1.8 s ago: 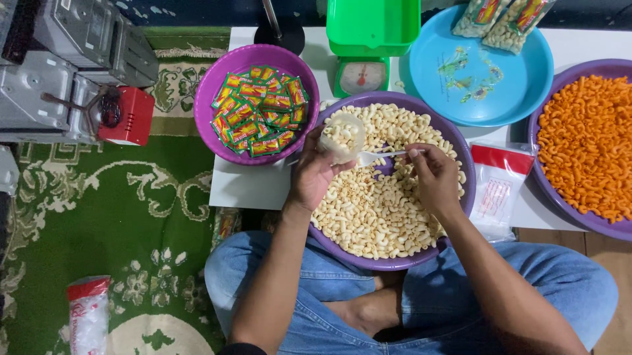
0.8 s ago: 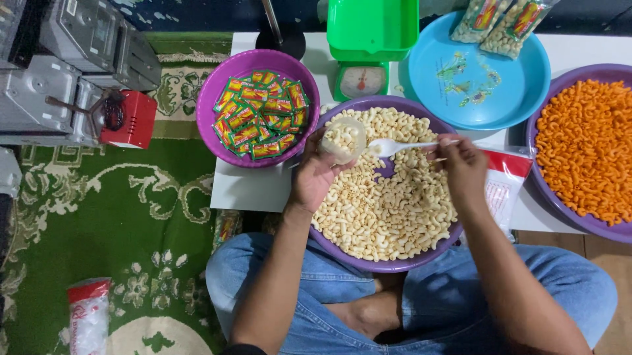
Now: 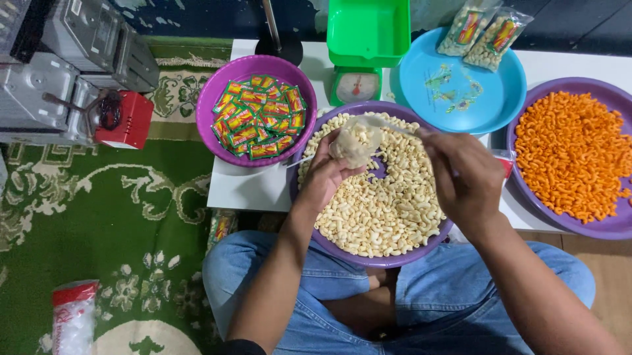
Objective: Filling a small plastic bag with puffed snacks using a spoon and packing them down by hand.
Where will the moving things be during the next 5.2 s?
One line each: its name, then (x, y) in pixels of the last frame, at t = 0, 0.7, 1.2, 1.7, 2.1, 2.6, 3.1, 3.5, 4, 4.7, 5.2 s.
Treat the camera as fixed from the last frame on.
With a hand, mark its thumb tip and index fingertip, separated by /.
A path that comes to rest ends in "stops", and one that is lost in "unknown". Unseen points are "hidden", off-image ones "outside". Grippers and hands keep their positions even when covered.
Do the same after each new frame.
small clear plastic bag of puffed snacks: (355, 142) (357, 147) (357, 149) (359, 147) (357, 151) (359, 155) (360, 157) (358, 153) (365, 159) (350, 144) (344, 141)
white plastic spoon: (395, 127) (381, 154) (427, 127) (401, 169) (388, 174) (361, 183) (361, 183) (361, 183) (361, 183) (397, 171) (382, 173)
left hand: (344, 160)/(341, 130) (337, 156)/(346, 136) (336, 157)/(344, 129) (337, 153)/(344, 129) (338, 155)/(347, 133) (342, 159)/(350, 136) (344, 161)/(348, 136) (338, 159)/(343, 133) (342, 164)/(350, 137) (328, 155)/(332, 129) (323, 153)/(325, 129)
right hand: (427, 145)/(419, 140) (427, 157)/(420, 152) (501, 126)/(491, 122) (425, 164)/(423, 161) (369, 171)/(370, 162) (366, 164)/(375, 153) (373, 151)/(376, 142) (373, 168)/(378, 154) (381, 140)/(372, 118) (426, 172)/(430, 156) (385, 187)/(382, 183)

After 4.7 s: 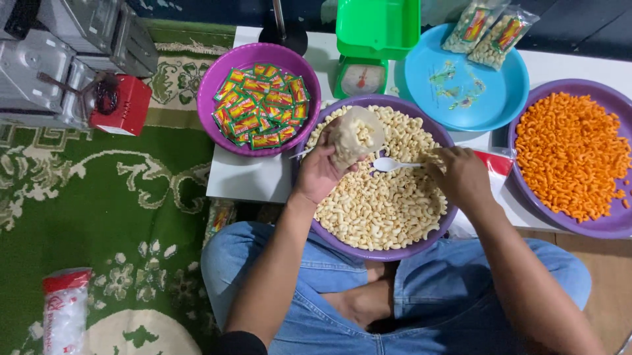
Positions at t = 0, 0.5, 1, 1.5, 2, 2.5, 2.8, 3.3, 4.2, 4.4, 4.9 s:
small clear plastic bag of puffed snacks: (357, 136) (350, 133) (329, 126) (338, 131) (346, 135) (346, 136) (346, 137) (328, 130) (336, 134) (340, 136) (342, 137)
white plastic spoon: (403, 165) (392, 165) (383, 189) (448, 169) (406, 178) (412, 153) (394, 199) (402, 179) (456, 195) (429, 193) (398, 236)
left hand: (334, 146)/(339, 121) (329, 145)/(331, 121) (310, 140)/(310, 114) (319, 143)/(319, 120) (326, 147)/(327, 123) (325, 148)/(327, 124) (328, 147)/(331, 122) (308, 144)/(308, 124) (315, 146)/(318, 128) stops
right hand: (430, 168)/(434, 152) (390, 181)/(387, 177) (394, 209)/(386, 203) (449, 165)/(448, 163) (411, 191)/(408, 184) (408, 164)/(404, 156) (398, 211)/(394, 209) (404, 182)/(399, 178) (465, 193)/(461, 190) (428, 187)/(422, 183) (403, 253)/(398, 243)

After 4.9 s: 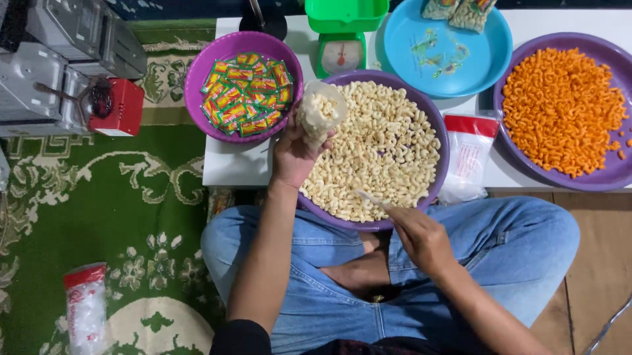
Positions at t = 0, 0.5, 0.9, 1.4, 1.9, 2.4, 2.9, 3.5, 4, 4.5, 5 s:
small clear plastic bag of puffed snacks: (321, 113) (324, 113) (328, 116) (329, 121) (335, 131) (335, 136) (333, 136) (336, 137) (337, 138) (331, 131) (330, 136)
white plastic spoon: (375, 200) (448, 161) (412, 168) (364, 146) (420, 116) (384, 160) (373, 161) (411, 149) (402, 151) (413, 147) (392, 137)
left hand: (299, 127)/(296, 110) (301, 126)/(300, 106) (308, 130)/(307, 109) (308, 135)/(311, 114) (312, 147)/(313, 127) (315, 150)/(316, 127) (312, 152)/(313, 129) (312, 152)/(315, 132) (314, 151)/(320, 134) stops
right hand: (391, 221)/(384, 212) (465, 168)/(460, 164) (427, 165)/(420, 165) (378, 165)/(365, 160) (434, 128)/(428, 116) (398, 176)/(391, 170) (393, 179)/(386, 169) (421, 157)/(418, 156) (418, 161)/(414, 151) (436, 143)/(429, 140) (413, 131)/(408, 127)

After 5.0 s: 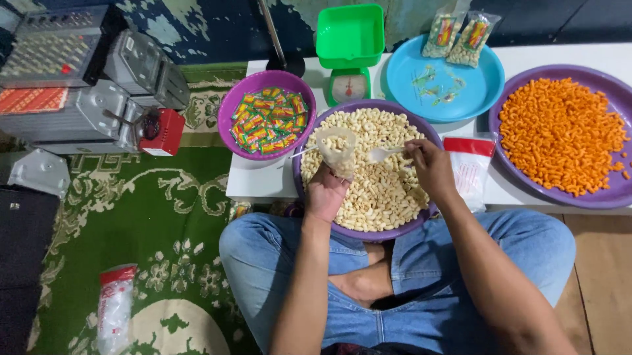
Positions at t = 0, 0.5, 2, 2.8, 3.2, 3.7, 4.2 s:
white plastic spoon: (391, 152) (390, 156) (387, 160) (389, 158) (384, 156) (378, 159) (378, 160)
left hand: (325, 164)/(330, 152) (327, 165)/(332, 152) (327, 171)/(328, 157) (317, 169)/(314, 157) (320, 170)/(319, 155) stops
right hand: (410, 146)/(405, 143) (414, 146)/(409, 148) (413, 149)/(407, 152) (406, 153)/(403, 153) (397, 159)/(394, 156) (406, 151)/(401, 153) (404, 153)/(398, 155)

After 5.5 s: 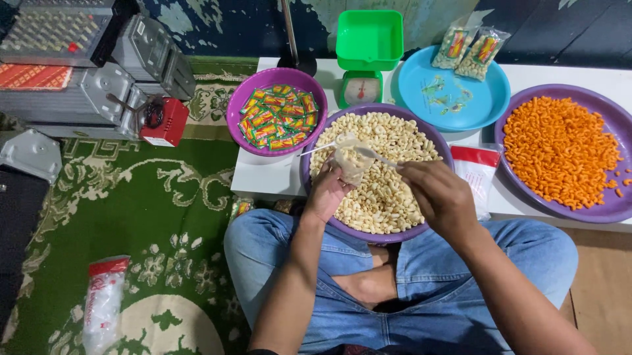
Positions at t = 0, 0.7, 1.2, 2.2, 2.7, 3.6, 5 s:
small clear plastic bag of puffed snacks: (353, 161) (353, 159) (352, 160) (338, 153) (340, 151) (339, 151) (353, 158)
white plastic spoon: (381, 160) (373, 164) (402, 144) (391, 154) (389, 157) (392, 156) (388, 141)
left hand: (338, 166)/(336, 148) (339, 169)/(337, 149) (338, 168)/(336, 150) (320, 165)/(323, 152) (324, 161)/(324, 150) (320, 164)/(322, 151) (340, 168)/(336, 149)
right hand: (402, 179)/(396, 174) (390, 179)/(385, 176) (435, 149)/(432, 144) (410, 154)/(408, 148) (411, 154)/(408, 151) (414, 155)/(411, 152) (408, 156)/(406, 148)

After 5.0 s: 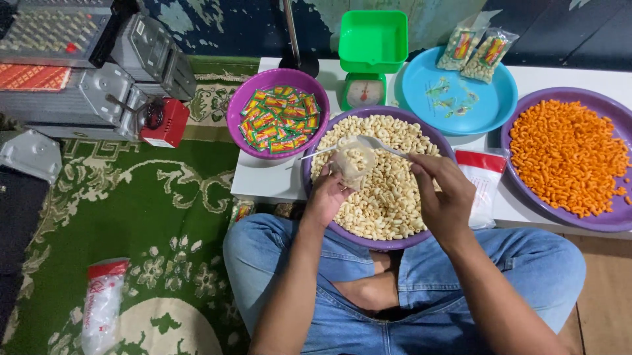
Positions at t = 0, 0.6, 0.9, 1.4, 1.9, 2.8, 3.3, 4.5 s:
small clear plastic bag of puffed snacks: (354, 164) (355, 167) (356, 167) (358, 168) (331, 158) (337, 160) (341, 161) (356, 165)
white plastic spoon: (390, 150) (384, 167) (386, 164) (387, 166) (408, 150) (395, 145) (401, 142) (384, 146)
left hand: (340, 173)/(337, 154) (340, 176)/(338, 152) (341, 177)/(339, 152) (340, 177)/(339, 151) (316, 170)/(318, 154) (318, 171)/(324, 155) (324, 174)/(325, 157) (341, 174)/(340, 149)
right hand: (411, 165)/(408, 158) (401, 183)/(398, 179) (404, 182)/(400, 178) (406, 184)/(403, 183) (428, 153)/(426, 148) (418, 142)/(414, 140) (429, 137)/(423, 138) (404, 161)/(401, 159)

